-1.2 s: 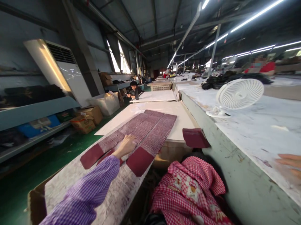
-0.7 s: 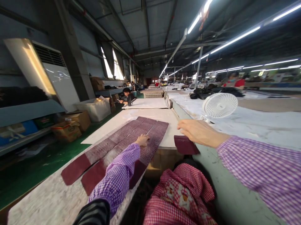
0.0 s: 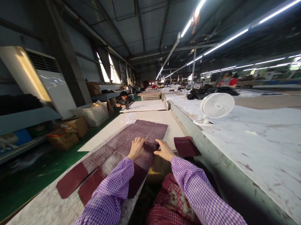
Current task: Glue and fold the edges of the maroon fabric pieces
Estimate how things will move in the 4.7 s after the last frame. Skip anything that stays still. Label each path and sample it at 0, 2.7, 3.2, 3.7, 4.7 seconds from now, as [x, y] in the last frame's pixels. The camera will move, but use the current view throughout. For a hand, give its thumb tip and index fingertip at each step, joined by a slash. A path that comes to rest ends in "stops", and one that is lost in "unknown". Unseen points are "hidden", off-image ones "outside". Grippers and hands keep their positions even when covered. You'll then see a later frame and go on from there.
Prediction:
fanned stack of maroon fabric pieces: [143, 162] [139, 169] [128, 166] [241, 155] [250, 156]
maroon fabric piece: [137, 178] [131, 185] [131, 173] [281, 198] [262, 173]
right hand: [156, 152]/[156, 140] [149, 154]/[147, 154] [140, 159]/[139, 159] [228, 116]/[221, 110] [236, 135]/[238, 137]

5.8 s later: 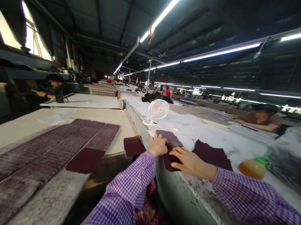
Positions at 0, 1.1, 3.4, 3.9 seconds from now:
maroon fabric piece: [173, 160] [176, 158] hidden [219, 202]
left hand: [166, 147]/[167, 144] [171, 155]/[172, 156] [188, 163]/[188, 165] [208, 175]/[208, 173]
right hand: [173, 161]/[169, 155] [176, 156]/[176, 161] unknown

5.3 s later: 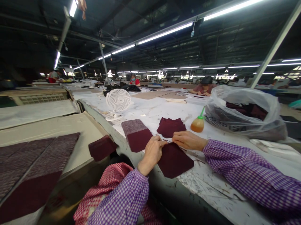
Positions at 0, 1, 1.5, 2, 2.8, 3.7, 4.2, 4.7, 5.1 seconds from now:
maroon fabric piece: [174, 161] [173, 160] [172, 161] [173, 161] [175, 130] [170, 126] stops
maroon fabric piece: [140, 140] [140, 140] [140, 140] [140, 140] [136, 139] [89, 137] [148, 147] [170, 161] [176, 159]
left hand: [162, 144]/[169, 144] [154, 147]/[158, 149] [153, 148]/[155, 150] [148, 148]/[149, 145] [147, 142]/[149, 143] [85, 132]/[84, 137] [157, 149]/[160, 149] [156, 133]/[159, 143] [166, 141]/[165, 139]
right hand: [175, 141]/[175, 143] [176, 145]/[168, 147] [174, 147]/[160, 147] [167, 147]/[155, 145] [172, 123]/[169, 121] [143, 140]/[141, 136] [159, 139]/[158, 132] [173, 149]/[164, 138] [175, 147]/[167, 137]

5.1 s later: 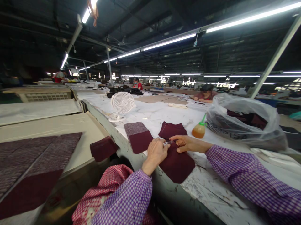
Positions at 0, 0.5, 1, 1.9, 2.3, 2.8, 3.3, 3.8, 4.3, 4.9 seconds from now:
left hand: [168, 145]/[166, 143] [168, 147]/[170, 147] [168, 147]/[171, 146] [168, 148]/[171, 151] [168, 148]/[171, 150] [167, 148]/[172, 148] [168, 148]/[173, 149] [167, 148]/[173, 149] [156, 152]/[158, 154] [155, 151]/[155, 154]
right hand: [177, 151]/[169, 140] [177, 141]/[175, 141] [175, 143]/[174, 146] [178, 141]/[173, 143] [176, 143]/[173, 144] [176, 145]/[177, 147] [179, 141]/[174, 143] [177, 144]/[171, 145] [177, 148]/[170, 150] [171, 152]/[159, 151]

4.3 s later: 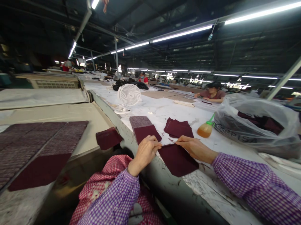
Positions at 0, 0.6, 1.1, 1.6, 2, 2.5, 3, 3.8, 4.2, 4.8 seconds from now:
maroon fabric piece: [178, 159] [178, 161] [178, 160] [182, 130] [178, 126] stops
maroon fabric piece: [147, 133] [147, 133] [147, 133] [146, 132] [150, 132] [105, 130] [158, 143] [178, 156] stops
left hand: [161, 146]/[163, 149] [161, 145]/[160, 148] [153, 144]/[152, 139] [152, 138]/[152, 140] [144, 131]/[145, 133] [99, 125]/[99, 128] [163, 149]/[167, 148] [169, 141]/[171, 143] [169, 141]/[173, 142] [172, 142]/[174, 145]
right hand: [183, 145]/[175, 146] [176, 148]/[163, 146] [171, 148]/[164, 141] [181, 124]/[181, 122] [154, 132]/[153, 133] [150, 135]/[148, 131] [168, 132]/[165, 132] [181, 137]/[177, 137] [180, 138]/[178, 140] [184, 141]/[178, 141]

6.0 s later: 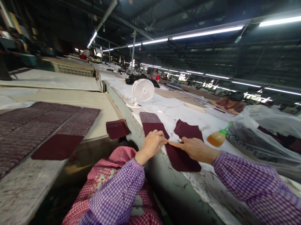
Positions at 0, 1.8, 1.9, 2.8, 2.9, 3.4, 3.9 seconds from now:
maroon fabric piece: [182, 157] [190, 129] stops
maroon fabric piece: [155, 129] [118, 114] [125, 113] [183, 156] stops
left hand: [166, 141]/[167, 144] [114, 110]/[116, 116] [126, 111]/[125, 113] [182, 142]/[184, 141] [180, 142]/[182, 141] [180, 142]/[183, 143] [178, 141]/[183, 143]
right hand: [186, 146]/[170, 143] [158, 131]/[156, 128] [158, 132]/[156, 128] [186, 149]/[182, 136] [187, 147]/[183, 137] [190, 141]/[187, 143] [190, 144]/[188, 145]

